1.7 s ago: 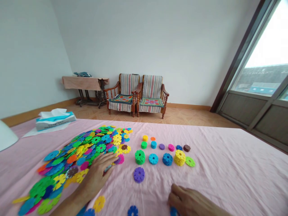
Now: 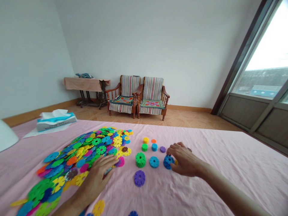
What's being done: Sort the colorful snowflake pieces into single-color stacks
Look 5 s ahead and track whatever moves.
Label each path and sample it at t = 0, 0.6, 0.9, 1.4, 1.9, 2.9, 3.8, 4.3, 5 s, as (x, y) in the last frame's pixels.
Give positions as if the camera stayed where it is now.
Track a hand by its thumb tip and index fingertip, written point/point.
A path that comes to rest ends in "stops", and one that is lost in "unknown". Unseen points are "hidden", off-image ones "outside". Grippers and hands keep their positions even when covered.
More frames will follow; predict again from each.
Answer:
small dark blue snowflake disc: (133, 214) (133, 214) outside (158, 178) (177, 150) (180, 150) stops
left hand: (115, 169)/(120, 161) (114, 170)/(120, 160) (114, 169)/(120, 160) (114, 169)/(120, 161) (114, 169)/(119, 160) (114, 169)/(119, 160) (113, 168)/(120, 160) (108, 166)/(116, 166) (109, 166)/(116, 166)
right hand: (174, 164)/(169, 159) (165, 187)/(159, 183) outside (129, 209)/(133, 214) (182, 156)/(176, 152) (182, 152)/(178, 150) outside unknown

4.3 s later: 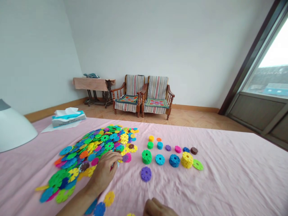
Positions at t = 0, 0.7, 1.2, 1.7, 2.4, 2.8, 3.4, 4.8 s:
small light blue snowflake disc: hidden (162, 188) (164, 187) (167, 185) (164, 186) (164, 173) (167, 193) (161, 142)

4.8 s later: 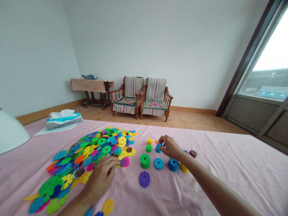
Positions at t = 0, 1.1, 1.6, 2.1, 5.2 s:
right hand: (162, 147)/(160, 144) (156, 206)/(152, 198) unknown

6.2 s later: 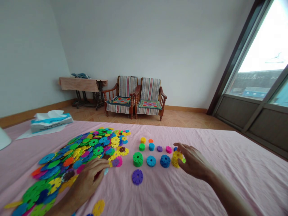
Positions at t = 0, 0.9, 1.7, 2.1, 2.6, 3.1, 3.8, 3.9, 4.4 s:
small light blue snowflake disc: hidden hidden hidden hidden hidden (131, 206) (152, 144) stops
right hand: (182, 159)/(174, 146) (176, 162)/(169, 150) (158, 181)/(154, 178) unknown

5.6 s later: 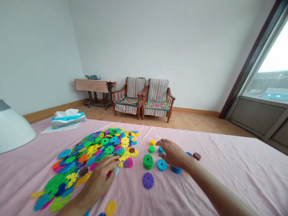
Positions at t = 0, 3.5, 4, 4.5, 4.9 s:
left hand: (116, 168)/(121, 162) (121, 181)/(126, 165) (130, 166)/(134, 156) (126, 160)/(132, 159) (124, 164)/(129, 162)

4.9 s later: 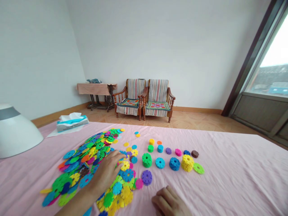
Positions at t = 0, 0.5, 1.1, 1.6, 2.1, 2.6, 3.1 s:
large blue snowflake disc: (128, 175) (129, 176) (159, 195) (174, 167) (175, 160) stops
left hand: (124, 163)/(129, 160) (130, 179)/(134, 174) (157, 193)/(161, 187) (135, 171)/(134, 169) (119, 163)/(120, 161) stops
right hand: (159, 202)/(153, 204) (159, 203)/(153, 204) (162, 214)/(162, 180) (174, 175)/(172, 162) (177, 164)/(173, 158) (177, 167)/(171, 154) (173, 167)/(168, 153)

